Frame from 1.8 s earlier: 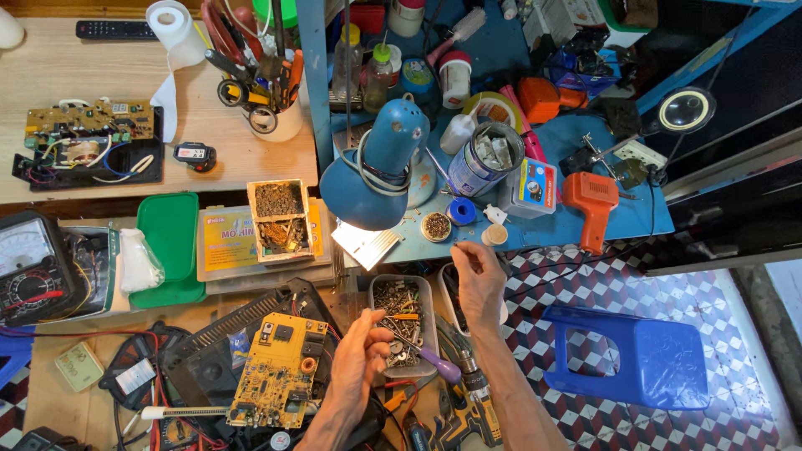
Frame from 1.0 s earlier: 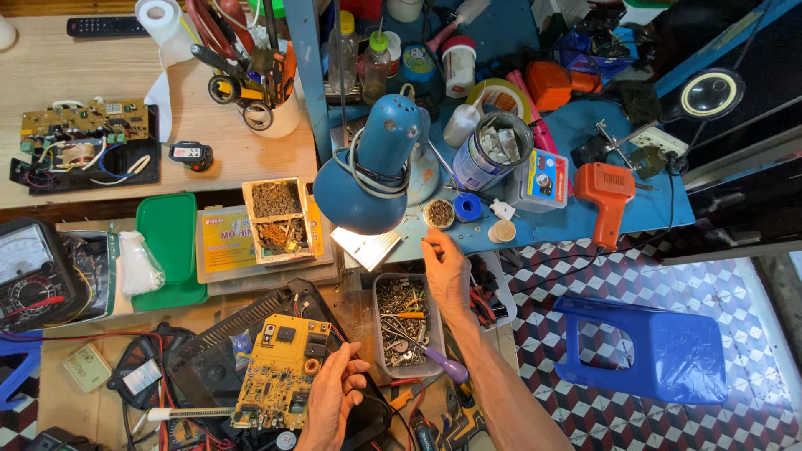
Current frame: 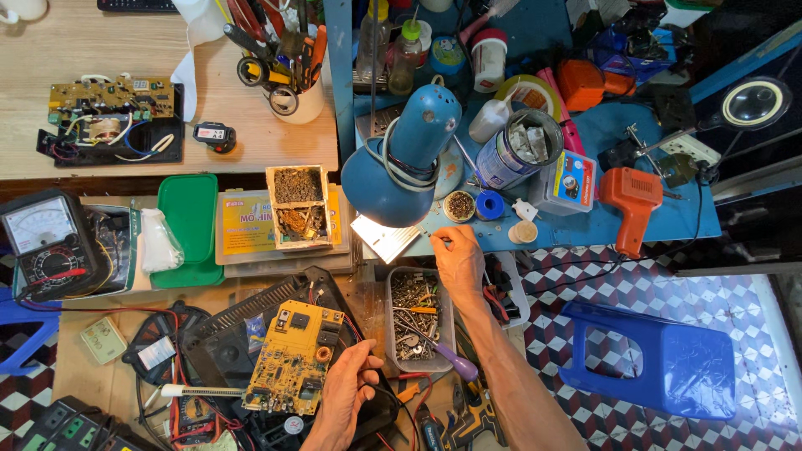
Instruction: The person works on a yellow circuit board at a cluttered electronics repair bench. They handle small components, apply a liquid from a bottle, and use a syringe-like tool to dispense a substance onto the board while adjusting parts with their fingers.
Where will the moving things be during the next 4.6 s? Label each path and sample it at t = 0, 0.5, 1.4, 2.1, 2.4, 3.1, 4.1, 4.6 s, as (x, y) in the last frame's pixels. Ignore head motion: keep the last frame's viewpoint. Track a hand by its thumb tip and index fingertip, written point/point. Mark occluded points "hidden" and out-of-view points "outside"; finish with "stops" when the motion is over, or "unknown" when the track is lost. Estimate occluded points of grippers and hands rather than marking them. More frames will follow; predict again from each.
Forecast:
small white paste jar: (520, 234) (520, 234) (520, 234) (520, 234) (520, 234) (467, 277) (381, 359) (387, 360)
small round jar lid: (526, 231) (526, 231) (526, 231) (526, 231) (526, 231) (480, 274) (507, 244) (518, 231)
left hand: (361, 347)/(373, 345) (362, 347)/(374, 345) (371, 341)/(379, 359) (373, 275)/(335, 233) (392, 270)/(346, 214) (411, 304)/(401, 275) (378, 329)/(387, 363) (366, 341)/(397, 341)
right hand: (431, 240)/(436, 238) (436, 235)/(439, 237) (457, 263)/(458, 256) (512, 273)/(529, 259) (511, 259)/(542, 246) (479, 276)/(480, 262) (413, 372)/(409, 347) (509, 240)/(529, 231)

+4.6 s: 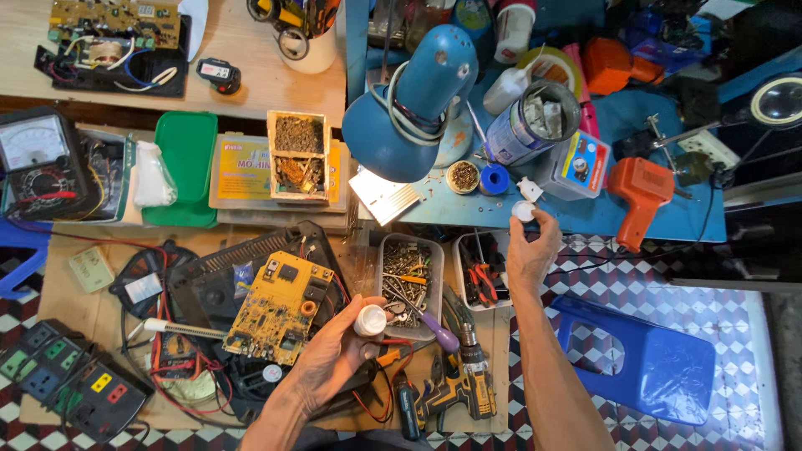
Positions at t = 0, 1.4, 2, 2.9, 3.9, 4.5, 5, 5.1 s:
small white paste jar: (370, 321) (329, 388) (312, 390) (336, 326) (301, 349) (329, 315) (338, 307) (341, 306)
small yellow-handled screwdriver: (410, 279) (410, 279) (413, 276) (436, 303) (387, 342) (411, 321) (411, 315) (399, 314)
left hand: (351, 299)/(382, 304) (334, 406)/(343, 367) (324, 401)/(319, 375) (352, 336)/(340, 314) (317, 363)/(321, 326) (350, 330)/(338, 304) (358, 319)/(345, 289) (358, 321)/(349, 287)
right hand: (513, 219)/(535, 213) (327, 427)/(345, 387) (421, 291)/(420, 279) (443, 314)/(445, 310) (419, 353)/(402, 342) (442, 337)/(428, 326) (414, 329)/(421, 310) (407, 330)/(413, 310)

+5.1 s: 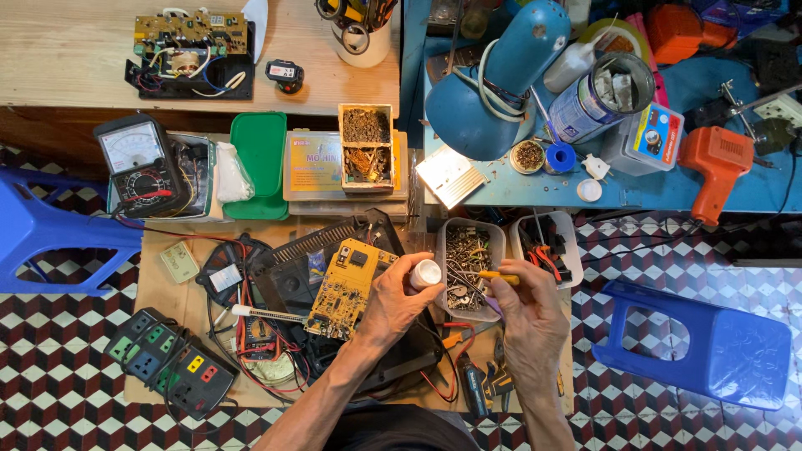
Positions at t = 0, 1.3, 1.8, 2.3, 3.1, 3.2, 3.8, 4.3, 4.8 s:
small white paste jar: (426, 273) (429, 281) (426, 283) (354, 315) (335, 230) (351, 220) (316, 183) (321, 177) (321, 177)
small yellow-handled screwdriver: (487, 274) (468, 281) (479, 278) (464, 294) (436, 332) (440, 330) (458, 322) (419, 288) (382, 285)
left hand: (443, 287)/(430, 257) (441, 296)/(433, 261) (438, 297)/(427, 264) (363, 326)/(347, 303) (344, 238)/(324, 217) (361, 231)/(342, 209) (328, 186)/(308, 170) (335, 242)/(325, 237) (340, 272)/(348, 285)
right hand: (498, 287)/(502, 270) (485, 283)/(483, 274) (508, 273)/(502, 275) (489, 296)/(484, 292) (459, 344)/(447, 322) (462, 342)/(450, 321) (469, 343)/(459, 323) (432, 305)/(428, 295) (392, 300)/(395, 289)

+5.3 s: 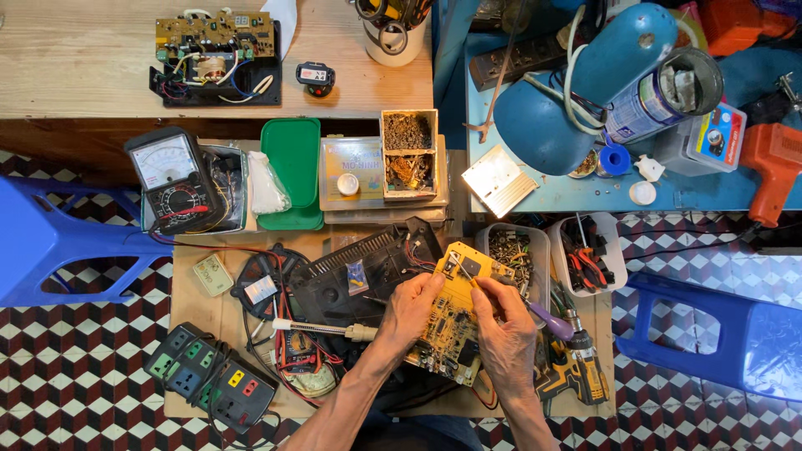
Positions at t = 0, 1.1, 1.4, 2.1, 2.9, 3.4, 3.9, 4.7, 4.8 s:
yellow circuit board: (460, 311) (458, 306) (446, 310) (367, 326) (365, 323) (362, 324) (366, 324) (383, 335) (395, 342)
small yellow-handled screwdriver: (475, 283) (477, 282) (469, 280) (353, 187) (350, 190) (356, 194) (365, 188) (428, 280) (455, 286)
left hand: (439, 276)/(443, 295) (440, 275)/(444, 297) (426, 276)/(431, 296) (351, 296)/(364, 303) (350, 293)/(367, 299) (347, 294)/(364, 299) (347, 297)/(363, 301) (373, 301)/(380, 319) (388, 305)/(393, 325)
right hand: (475, 294)/(477, 281) (479, 294)/(480, 282) (473, 291)/(474, 278) (352, 189)/(360, 192) (354, 186)/(358, 188) (361, 187)/(366, 202) (361, 190)/(362, 195) (429, 291)/(421, 282) (449, 298)/(445, 290)

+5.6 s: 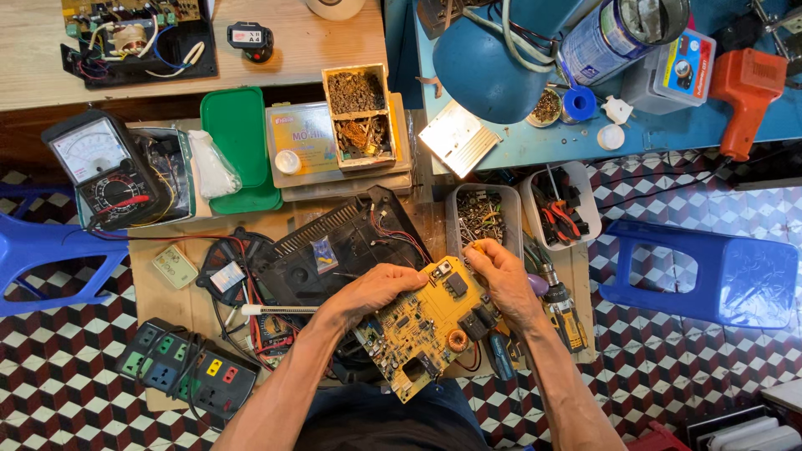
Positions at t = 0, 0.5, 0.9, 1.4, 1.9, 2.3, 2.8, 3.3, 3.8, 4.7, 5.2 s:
yellow circuit board: (424, 326) (418, 330) (416, 333) (415, 332) (425, 324) (437, 283) (437, 279) (434, 279) (434, 280) (354, 293) (358, 285)
small yellow-handled screwdriver: (476, 247) (474, 260) (469, 263) (466, 262) (509, 244) (494, 241) (448, 253) (440, 252) (434, 257) (297, 163) (300, 161)
left hand: (422, 277)/(425, 298) (420, 282)/(423, 300) (418, 283)/(421, 301) (417, 283)/(419, 302) (414, 275)/(412, 300) (406, 250)/(420, 263) (409, 253)/(426, 261) (406, 254)/(422, 263) (406, 255)/(422, 266) (308, 277)/(332, 279) (317, 266)/(330, 272)
right hand: (468, 254)/(461, 258) (452, 270)/(451, 267) (445, 269)/(458, 276) (443, 265)/(459, 276) (490, 236)/(487, 252) (494, 261)/(483, 245) (450, 260)/(449, 248) (441, 259)/(442, 248) (435, 266)/(437, 256) (296, 165)/(302, 162) (298, 162)/(309, 162)

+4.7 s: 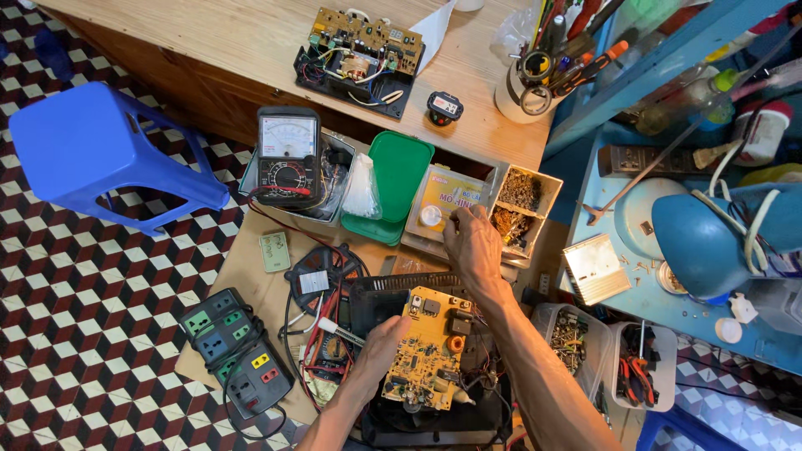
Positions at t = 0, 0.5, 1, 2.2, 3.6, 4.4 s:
yellow circuit board: (430, 348) (431, 341) (430, 344) (430, 344) (431, 341) (513, 378)
small white paste jar: (431, 217) (431, 217) (425, 218) (435, 251) (452, 229) (452, 229)
small yellow-handled screwdriver: (451, 219) (448, 217) (444, 221) (479, 337) (484, 352) (549, 370)
left hand: (406, 317)/(416, 325) (412, 309)/(412, 318) (431, 228)/(421, 198) (444, 263)/(435, 241) (416, 325)/(417, 328) (500, 370)/(500, 363)
right hand: (450, 221)/(454, 220) (449, 218)/(452, 220) (447, 220)/(449, 223) (485, 343)/(476, 338) (490, 361)/(485, 349) (553, 378)/(551, 373)

